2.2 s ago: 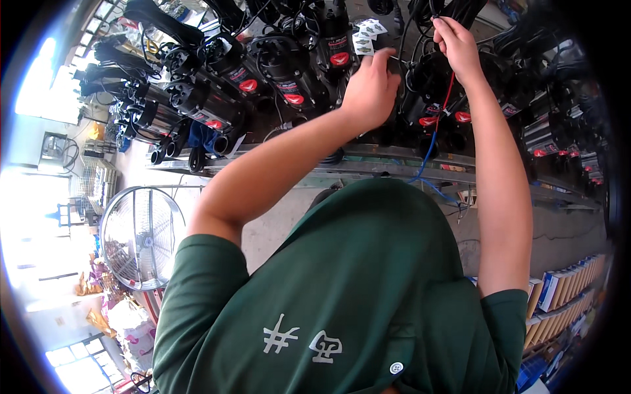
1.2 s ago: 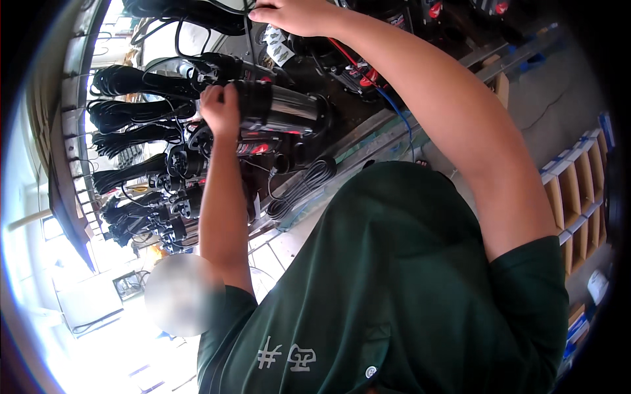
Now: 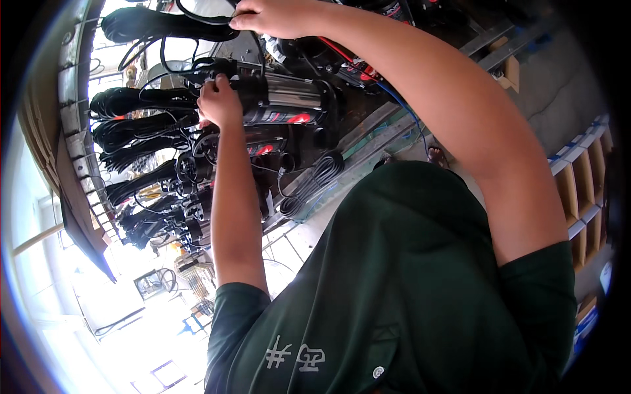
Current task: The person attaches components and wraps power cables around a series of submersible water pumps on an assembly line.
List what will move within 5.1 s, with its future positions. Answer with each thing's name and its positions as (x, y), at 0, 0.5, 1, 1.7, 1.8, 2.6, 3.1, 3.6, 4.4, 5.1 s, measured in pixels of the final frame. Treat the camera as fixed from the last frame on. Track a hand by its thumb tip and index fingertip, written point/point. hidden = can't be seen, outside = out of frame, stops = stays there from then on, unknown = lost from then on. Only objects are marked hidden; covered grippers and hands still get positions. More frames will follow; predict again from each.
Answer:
black and steel submersible pump: (276, 98) (299, 106) (282, 106) (255, 121) (249, 125) stops
red and blue test lead: (373, 79) (366, 77) (355, 70) (346, 63) (343, 63) (329, 89) (362, 88) (351, 75) (334, 59) (336, 61)
coiled black power cable with plug: (163, 27) (196, 37) (209, 21) (228, 1) (223, 1) outside outside outside (210, 12) (213, 8)
left hand: (221, 77)/(223, 86) (297, 88)/(283, 70) (276, 84)/(257, 70) (290, 109)/(275, 96) (330, 129)/(325, 119) (371, 132)/(365, 130) (373, 139)/(369, 132) (254, 33)/(239, 18) (262, 29)/(248, 25) (253, 29)/(247, 12)
right hand: (235, 22)/(245, 27) (235, 20)/(253, 22) (249, 19)/(260, 22) (263, 9)/(264, 16) (260, 9)/(267, 17) (273, 6)/(279, 16) (333, 9)/(333, 16) (280, 22)/(279, 10) (261, 9)/(260, 10) (267, 11)/outside

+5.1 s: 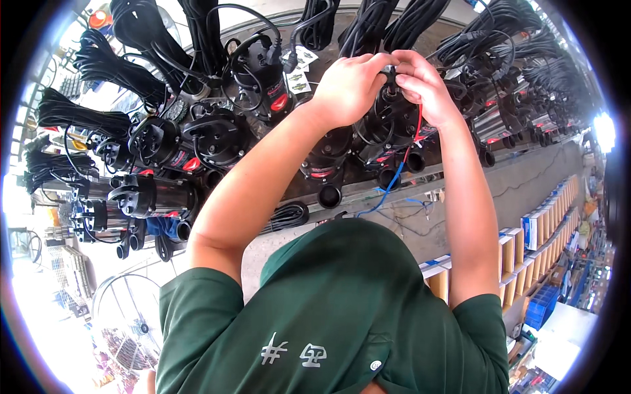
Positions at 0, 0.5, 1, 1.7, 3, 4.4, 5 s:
red and blue test lead: (410, 150) (410, 154) (415, 149) (408, 156) (406, 151) (401, 157) (404, 162)
coiled black power cable with plug: (368, 28) (369, 18) (361, 21) (370, 12) (388, 5) outside outside
left hand: (382, 79)/(392, 64) (403, 101)/(396, 83) (406, 100)/(398, 81) (400, 93)/(396, 72) (342, 153)/(343, 144) (337, 207)/(340, 200) (390, 95)/(387, 79)
right hand: (399, 77)/(392, 56) (408, 79)/(401, 54) (403, 73)/(397, 50) (403, 69)/(396, 47) (391, 76)/(385, 69) (382, 81)/(378, 75) (388, 100)/(374, 92)

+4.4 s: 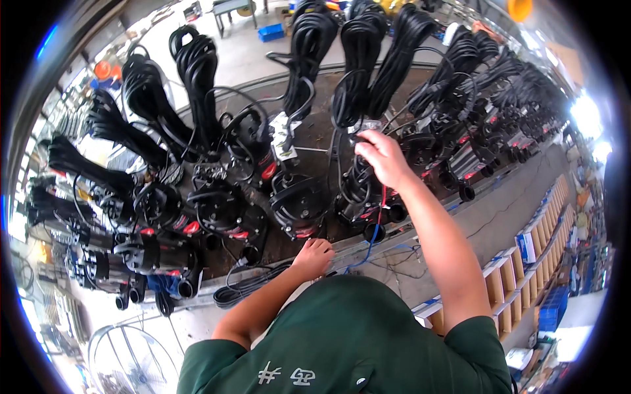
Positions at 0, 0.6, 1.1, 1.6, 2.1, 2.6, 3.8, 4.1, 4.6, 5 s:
black and steel submersible pump: (299, 205) (299, 205) (299, 205) (299, 205) (299, 205) hidden (293, 198) (299, 192) (295, 190) (296, 182)
red and blue test lead: (381, 212) (383, 216) (426, 218) (457, 186) (460, 174) (453, 178) (428, 179) (430, 189) (421, 201) (431, 191)
coiled black power cable with plug: (357, 64) (361, 65) (371, 76) (347, 67) (357, 63) stops
coiled black power cable with plug: (399, 59) (399, 59) (399, 59) (399, 59) (408, 43) (403, 55) (393, 60) (394, 56) (396, 66) (385, 93)
left hand: (329, 263)/(331, 256) (364, 161)/(361, 147) (384, 188)/(379, 168) (370, 128)/(360, 117) (453, 98)/(447, 96) (447, 110)/(441, 106) (334, 177)/(326, 179) (331, 184)/(326, 182) (316, 160)/(317, 157) (359, 205)/(369, 200)
right hand: (358, 146)/(355, 140) (364, 163)/(352, 157) (396, 182)/(392, 188) (454, 130)/(451, 137) (450, 119)/(444, 121) (447, 124)/(441, 124) (405, 125)/(412, 114) (407, 136)/(413, 128) (409, 138)/(418, 129) (402, 142)/(407, 125)

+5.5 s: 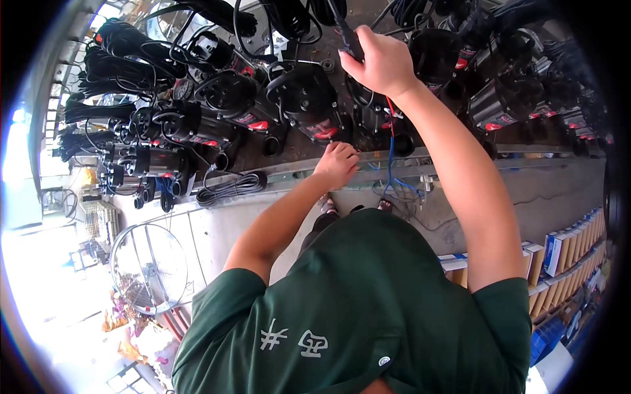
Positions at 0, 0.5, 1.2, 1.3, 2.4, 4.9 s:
black and steel submersible pump: (308, 100) (316, 111) (257, 150) (250, 153) (300, 100) (307, 148)
coiled black power cable with plug: (327, 12) (296, 24) outside outside hidden hidden
left hand: (355, 168)/(356, 161) (327, 65)/(316, 60) (200, 155)/(203, 152) (196, 162)/(200, 159) (296, 29)/(293, 28) (306, 112)/(299, 104)
right hand: (343, 52)/(358, 39) (338, 49)/(356, 38) (327, 54)/(341, 42) (324, 56)/(340, 43) (341, 48)/(359, 37) unknown

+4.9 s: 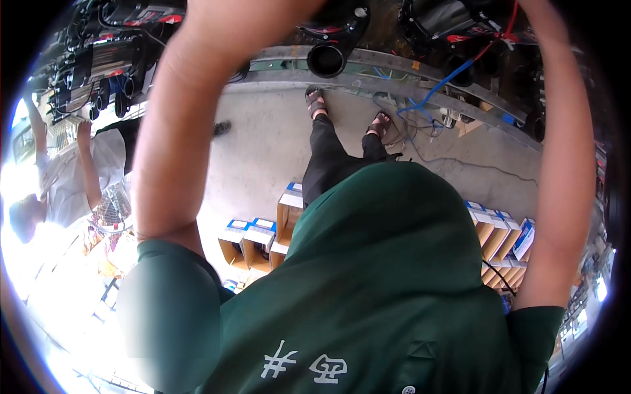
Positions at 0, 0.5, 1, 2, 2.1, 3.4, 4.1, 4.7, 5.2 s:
black and steel submersible pump: (330, 25) (313, 40) (302, 41) (262, 66) (262, 62) outside outside outside outside
red and blue test lead: hidden hidden (429, 87) hidden hidden (453, 56) (453, 56) (442, 34) (487, 69)
left hand: outside (361, 57)/(376, 31) (284, 17)/outside (236, 157)/(230, 122) (243, 153)/(240, 115) unknown

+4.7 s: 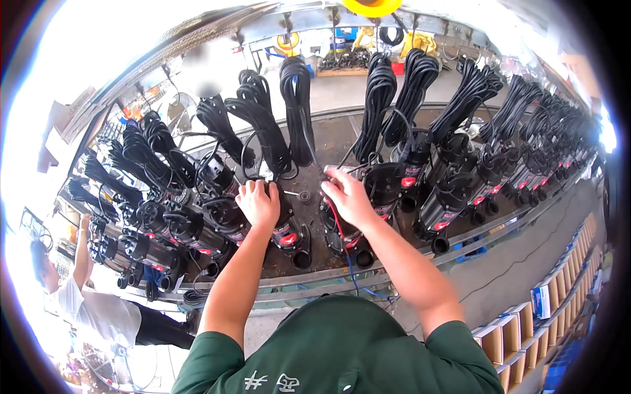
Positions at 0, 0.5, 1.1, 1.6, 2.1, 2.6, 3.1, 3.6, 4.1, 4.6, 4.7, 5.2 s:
black and steel submersible pump: (282, 225) (280, 223) (274, 202) stops
black and steel submersible pump: (342, 225) (342, 225) (342, 225) (342, 225) (342, 225) (342, 225) (352, 224) (342, 224) (338, 228) (332, 223) (326, 219) (326, 219)
red and blue test lead: (344, 246) (372, 249) (387, 253) (417, 244) (414, 242) (409, 237) (392, 228) (399, 224) (397, 233) stops
coiled black power cable with plug: (377, 103) (377, 103) (377, 103) (377, 102) (381, 100) (377, 101) (376, 104) (378, 111) (378, 115) (370, 132) stops
left hand: (274, 184)/(267, 186) (287, 181)/(289, 171) (357, 199)/(366, 178) (414, 163)/(409, 157) (415, 170)/(414, 163) (410, 174)/(407, 169) (357, 193)/(352, 187) (354, 199)/(347, 192) (350, 202)/(340, 195) (335, 202)/(336, 192) (349, 230)/(353, 221) (360, 268)/(361, 264)
right hand: (326, 184)/(326, 172) (359, 197)/(356, 207) (379, 199)/(384, 212) (429, 189)/(424, 188) (422, 187)/(417, 183) (417, 183)/(412, 180) (381, 172)/(384, 160) (385, 170)/(391, 164) (393, 182)/(402, 172) (392, 166)/(397, 164) stops

